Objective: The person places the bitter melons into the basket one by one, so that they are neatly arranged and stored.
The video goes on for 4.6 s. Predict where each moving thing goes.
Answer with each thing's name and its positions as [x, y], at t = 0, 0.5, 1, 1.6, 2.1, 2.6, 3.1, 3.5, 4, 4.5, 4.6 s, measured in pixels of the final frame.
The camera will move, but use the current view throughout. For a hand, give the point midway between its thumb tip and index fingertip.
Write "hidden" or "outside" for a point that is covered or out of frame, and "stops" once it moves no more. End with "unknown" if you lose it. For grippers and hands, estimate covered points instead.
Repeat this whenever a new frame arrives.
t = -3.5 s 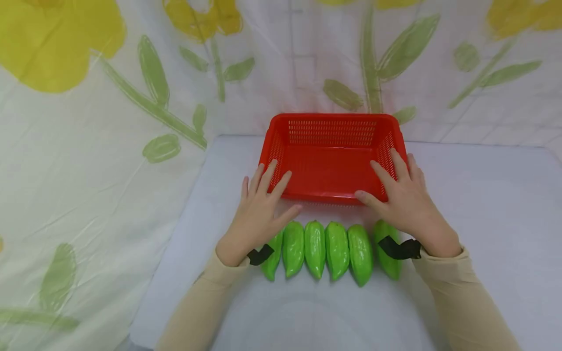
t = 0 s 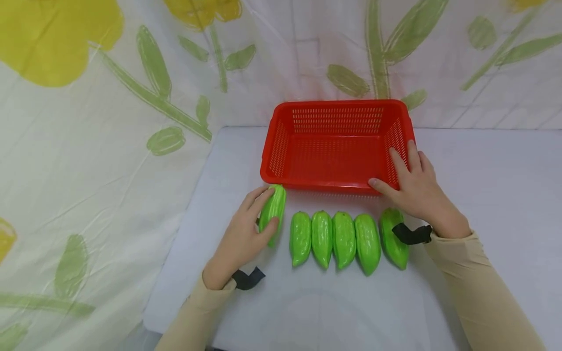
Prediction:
green bitter melon: [273, 214] [280, 172] [294, 140] [301, 131] [301, 147] [296, 158] [296, 159] [296, 154] stops
left hand: [273, 203] [280, 161] [293, 127] [305, 114] [305, 132] [301, 143] [300, 143] [306, 140] [312, 132] [306, 155] [302, 165]

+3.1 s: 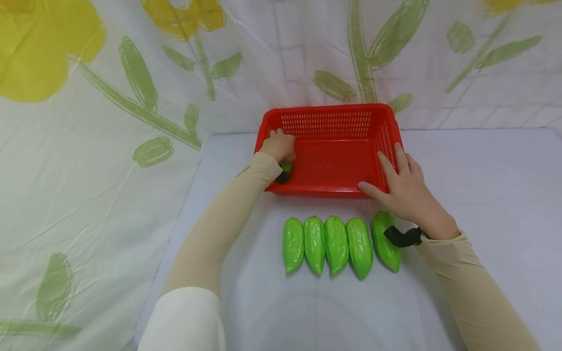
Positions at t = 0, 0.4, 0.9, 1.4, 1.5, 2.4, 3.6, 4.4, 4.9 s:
left hand: [290, 149] [295, 145] [300, 138] [295, 160] [290, 171] [285, 230] [297, 239] [296, 239] [291, 234]

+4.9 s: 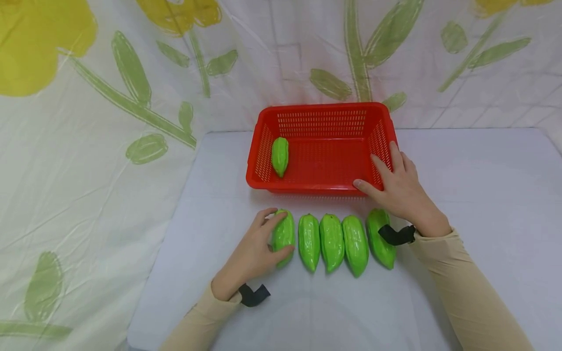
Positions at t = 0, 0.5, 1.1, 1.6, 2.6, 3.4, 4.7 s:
green bitter melon: [283, 238] [281, 233] [281, 211] [284, 183] [293, 145] [305, 142] [300, 161]
left hand: [286, 232] [285, 227] [286, 207] [288, 175] [297, 135] [307, 135] [306, 147]

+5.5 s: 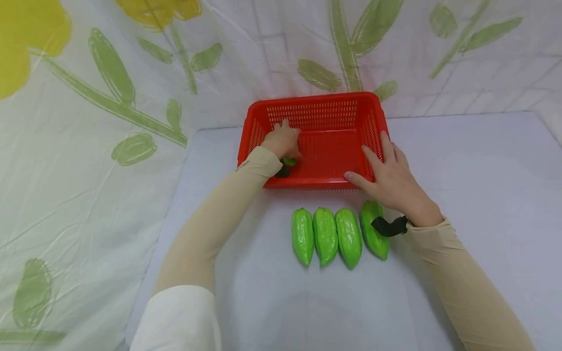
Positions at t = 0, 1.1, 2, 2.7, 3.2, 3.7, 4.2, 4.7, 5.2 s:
left hand: [298, 145] [301, 133] [305, 121] [304, 161] [307, 202] [304, 227] [307, 233] stops

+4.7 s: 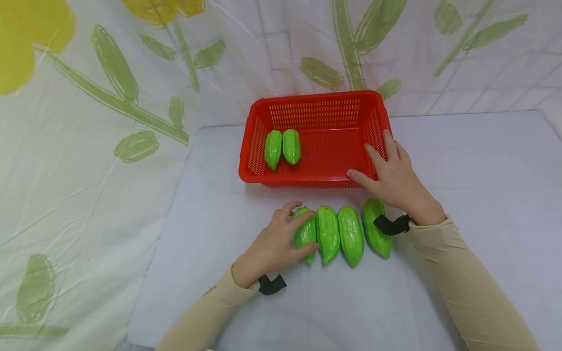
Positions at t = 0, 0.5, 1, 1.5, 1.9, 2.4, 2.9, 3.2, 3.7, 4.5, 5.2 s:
green bitter melon: [306, 234] [305, 234] [304, 234] [303, 234] [301, 231] [300, 227] [301, 220] [300, 204] [300, 179] [302, 147] [300, 134]
left hand: [313, 231] [312, 231] [310, 231] [309, 231] [307, 228] [307, 225] [309, 218] [308, 201] [308, 175] [309, 142] [306, 125]

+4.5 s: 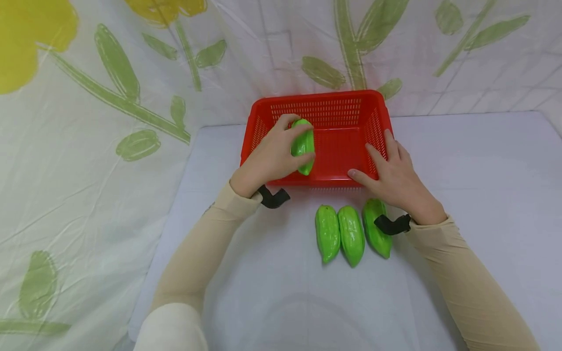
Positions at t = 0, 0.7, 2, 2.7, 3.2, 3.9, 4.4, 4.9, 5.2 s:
green bitter melon: [303, 146] [300, 132] [311, 138] [308, 147] [308, 147] [305, 143] stops
left hand: [310, 141] [307, 125] [317, 134] [316, 140] [318, 138] [322, 125] [329, 121] [335, 155] [338, 172]

